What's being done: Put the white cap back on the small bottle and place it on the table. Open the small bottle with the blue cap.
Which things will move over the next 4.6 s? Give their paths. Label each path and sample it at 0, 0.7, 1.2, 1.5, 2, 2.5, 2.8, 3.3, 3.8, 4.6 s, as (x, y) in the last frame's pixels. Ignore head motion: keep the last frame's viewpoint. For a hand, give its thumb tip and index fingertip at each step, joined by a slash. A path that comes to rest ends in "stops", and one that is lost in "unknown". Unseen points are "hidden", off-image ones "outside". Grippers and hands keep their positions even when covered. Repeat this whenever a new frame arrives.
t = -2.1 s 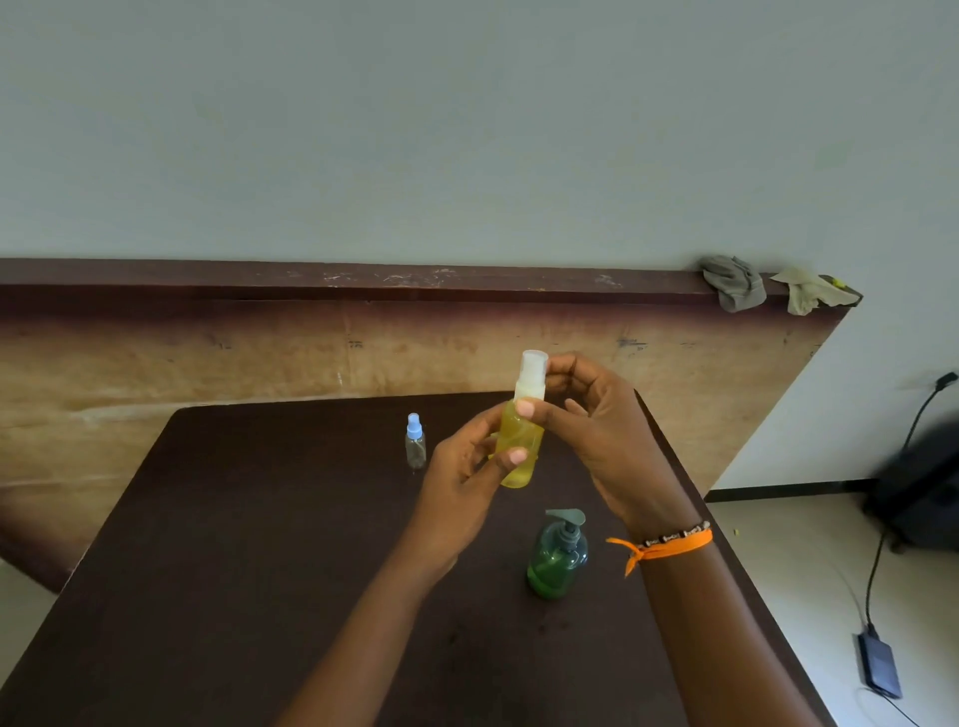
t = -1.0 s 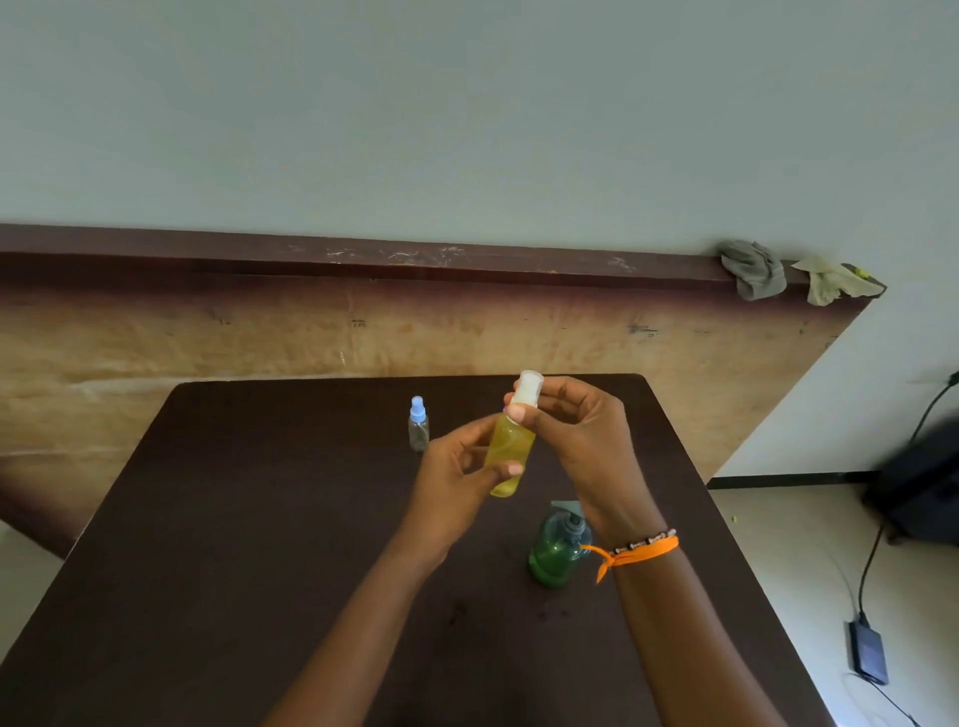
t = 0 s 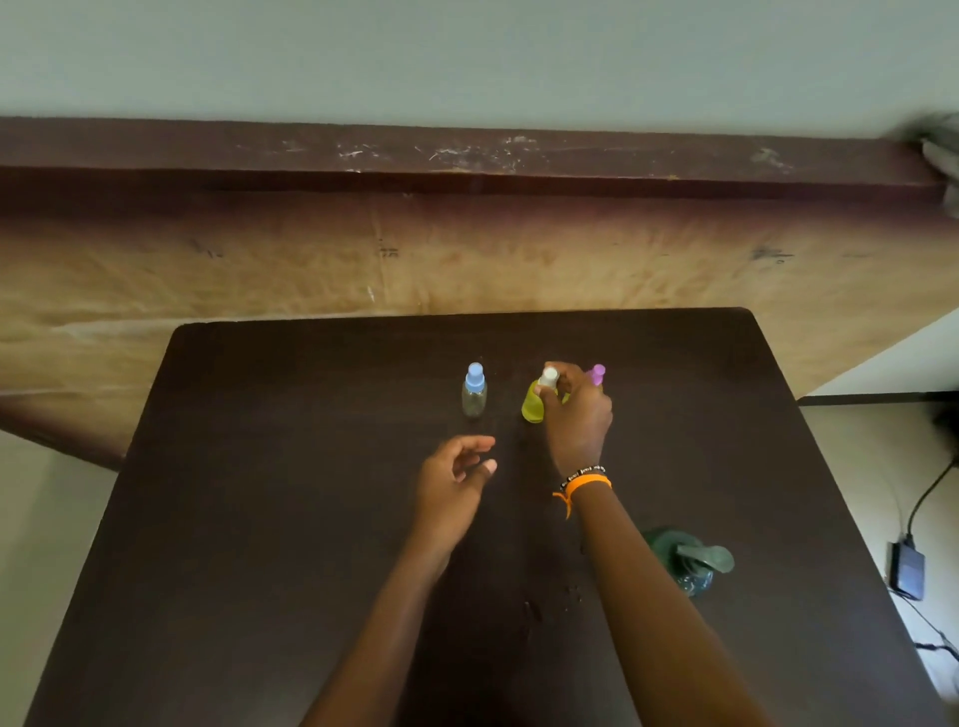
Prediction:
small clear bottle: (474, 400) (474, 400) (465, 415) (469, 457) (580, 532) (662, 588) (673, 584) (669, 587) (646, 565) (625, 564)
blue spray cap with dip tube: (475, 376) (475, 376) (474, 382) (496, 413) (629, 489) (752, 581) (764, 582) (771, 606) (784, 625) (937, 535)
left hand: (492, 461)/(498, 440) (481, 453)/(486, 434) (447, 460)/(445, 426) (488, 461)/(481, 427) (636, 548)/(610, 503) (678, 575)/(689, 536) (696, 580)/(697, 531) (698, 577)/(693, 533) (707, 580)/(674, 518) (655, 581)/(654, 551)
right hand: (549, 381)/(546, 371) (502, 387)/(515, 349) (467, 410)/(477, 386) (458, 442)/(493, 430) (570, 486)/(615, 506) (631, 574)/(678, 492) (664, 566)/(713, 447) (664, 556)/(718, 469) (684, 540)/(712, 493) (852, 481)/(860, 444)

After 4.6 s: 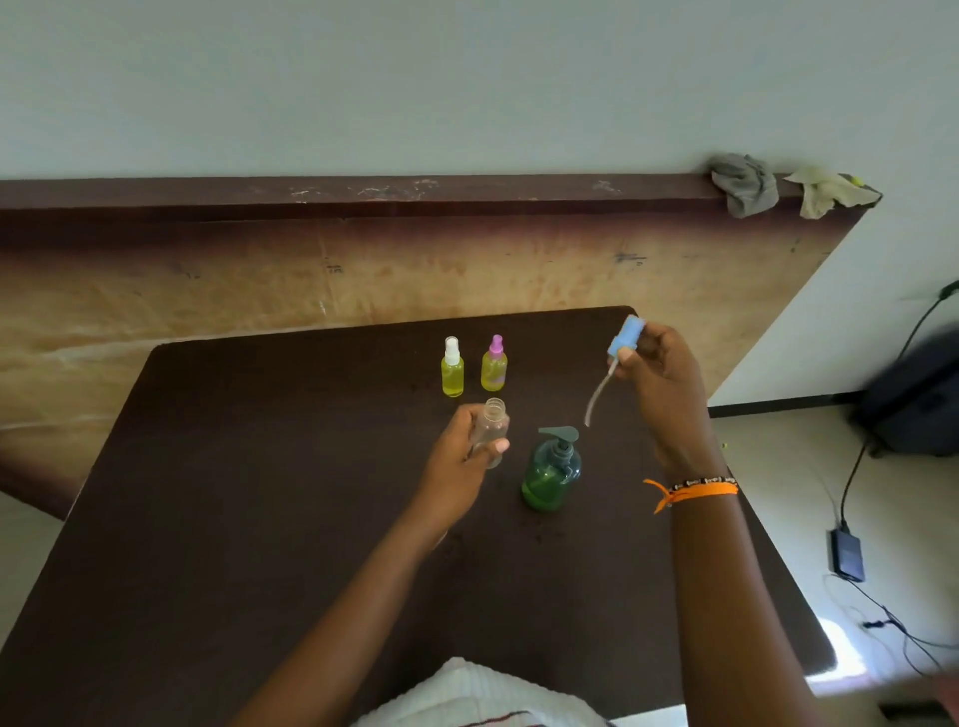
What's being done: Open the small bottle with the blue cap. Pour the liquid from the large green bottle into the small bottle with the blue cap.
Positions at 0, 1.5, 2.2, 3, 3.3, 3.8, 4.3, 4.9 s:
small clear bottle: (489, 430) (512, 444) (523, 439) stops
blue spray cap with dip tube: (626, 337) (576, 494) stops
left hand: (509, 438)/(506, 416) (528, 464)/(515, 440) (537, 461)/(528, 434) stops
right hand: (623, 349)/(623, 324) (558, 381)/(532, 416) (554, 395)/(535, 419) (555, 402)/(549, 417) (537, 407)/(526, 428) stops

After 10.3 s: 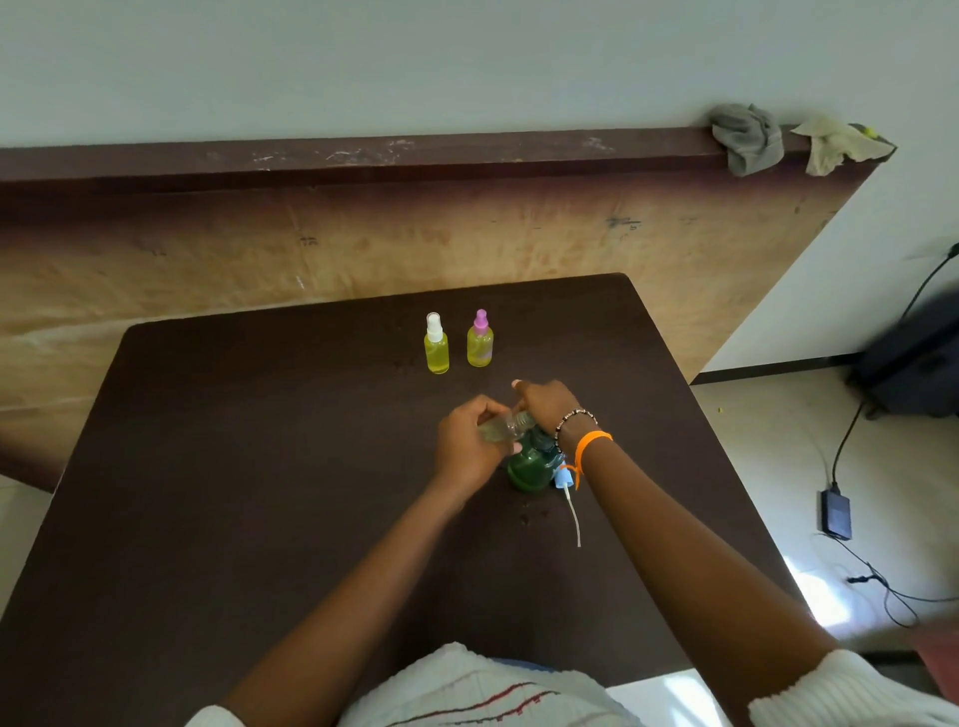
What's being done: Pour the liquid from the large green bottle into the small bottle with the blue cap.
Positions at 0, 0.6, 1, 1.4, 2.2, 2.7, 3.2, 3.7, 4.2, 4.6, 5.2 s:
right hand: (512, 383)/(516, 407) (512, 369)/(515, 412) (512, 364)/(508, 417) (526, 369)/(521, 405) (512, 381)/(510, 416) (524, 391)/(509, 413) (519, 390)/(537, 401) (520, 388)/(539, 402) (518, 373)/(543, 396) (508, 362)/(523, 398) (510, 378)/(531, 403)

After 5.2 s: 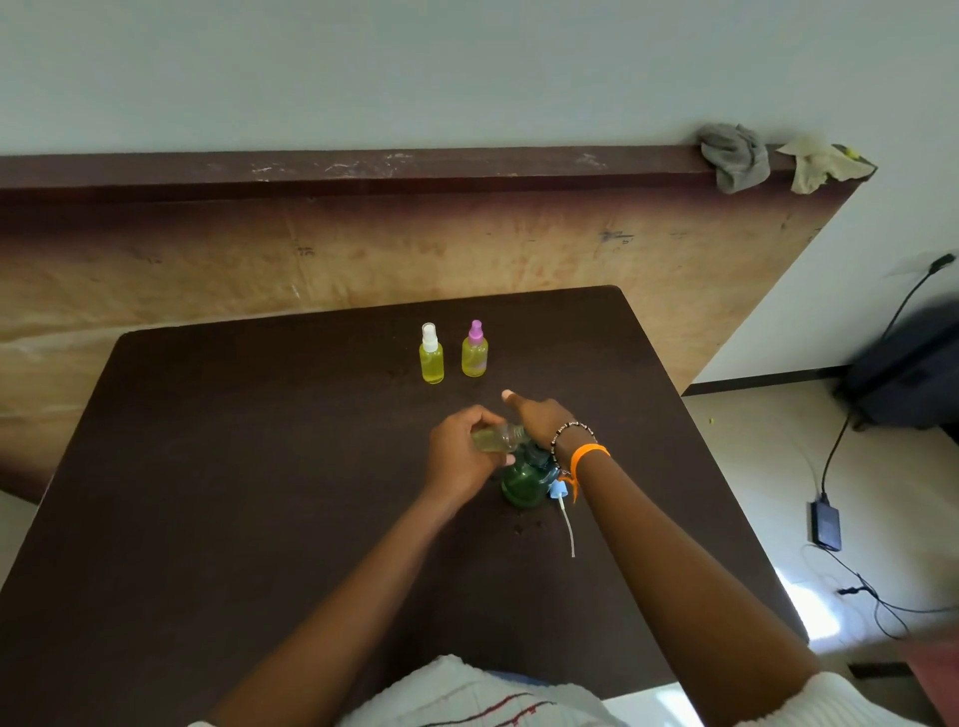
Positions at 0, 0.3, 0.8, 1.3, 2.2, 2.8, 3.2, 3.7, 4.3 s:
right hand: (504, 388)/(525, 412) (507, 391)/(532, 410) (516, 397)/(536, 411) (523, 386)/(531, 412) (524, 380)/(502, 420) (526, 378)/(506, 418) (508, 375)/(495, 423) (508, 386)/(498, 423) (507, 384)/(498, 422)

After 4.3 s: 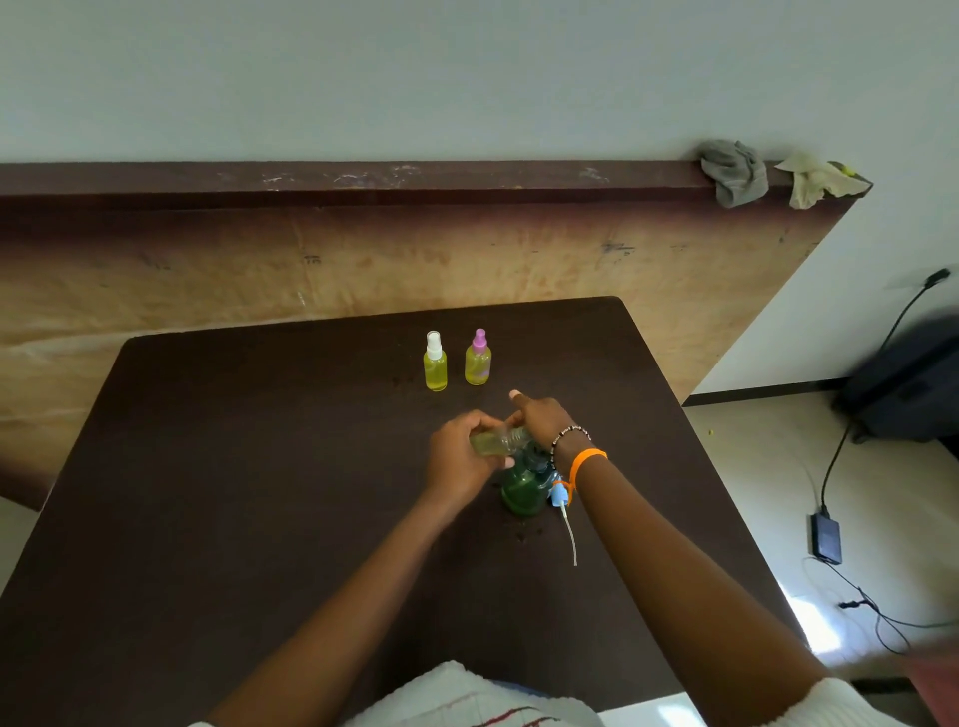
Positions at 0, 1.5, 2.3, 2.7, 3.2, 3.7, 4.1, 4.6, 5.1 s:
right hand: (511, 392)/(502, 430) (524, 413)/(512, 430) (524, 419)/(512, 430) (522, 412)/(522, 427) (511, 412)/(509, 426) (515, 410)/(508, 431) (531, 420)/(508, 425) (527, 417)/(508, 424) (519, 416)/(503, 432)

